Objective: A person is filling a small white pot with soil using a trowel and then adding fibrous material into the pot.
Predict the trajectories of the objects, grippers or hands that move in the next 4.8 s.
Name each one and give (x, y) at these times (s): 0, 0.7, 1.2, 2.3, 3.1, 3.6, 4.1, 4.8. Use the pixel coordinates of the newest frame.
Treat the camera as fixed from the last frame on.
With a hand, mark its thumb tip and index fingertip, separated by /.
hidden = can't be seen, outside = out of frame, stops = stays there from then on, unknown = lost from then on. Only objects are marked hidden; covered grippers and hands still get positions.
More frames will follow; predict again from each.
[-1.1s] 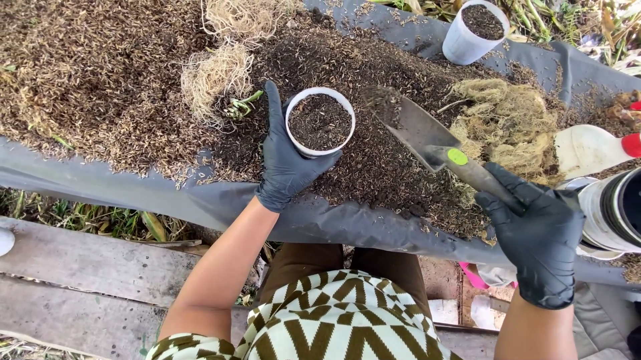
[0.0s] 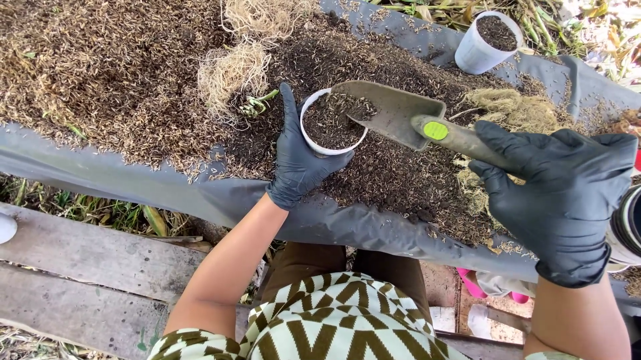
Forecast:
metal garden trowel with green label: (421, 125) (421, 130) (432, 130) (429, 125) (418, 121) (430, 113) (439, 120) (415, 139)
right hand: (476, 156)/(486, 121) (486, 162)/(493, 125) (494, 157)/(496, 124) (519, 154)/(480, 132) (507, 141)/(470, 121) (525, 132)/(483, 113) (546, 147)/(489, 124) (514, 154)/(462, 137)

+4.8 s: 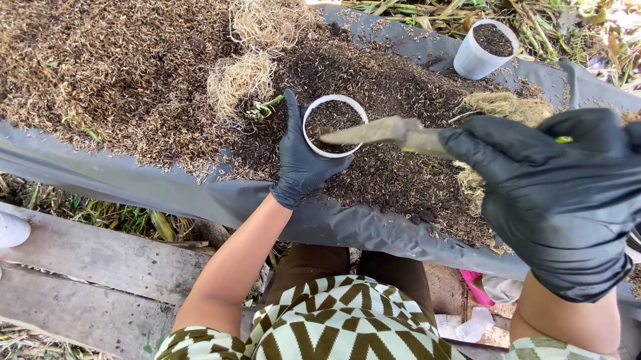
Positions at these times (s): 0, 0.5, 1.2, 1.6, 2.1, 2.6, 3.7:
metal garden trowel with green label: (409, 135) (422, 124) (440, 110) (427, 120) (420, 115) (430, 124) (421, 111)
right hand: (501, 147)/(452, 132) (495, 142)/(477, 125) (493, 119)/(509, 97) (473, 132)/(517, 167) (465, 130)/(488, 140) (473, 138)/(486, 161) (525, 88)/(540, 102)

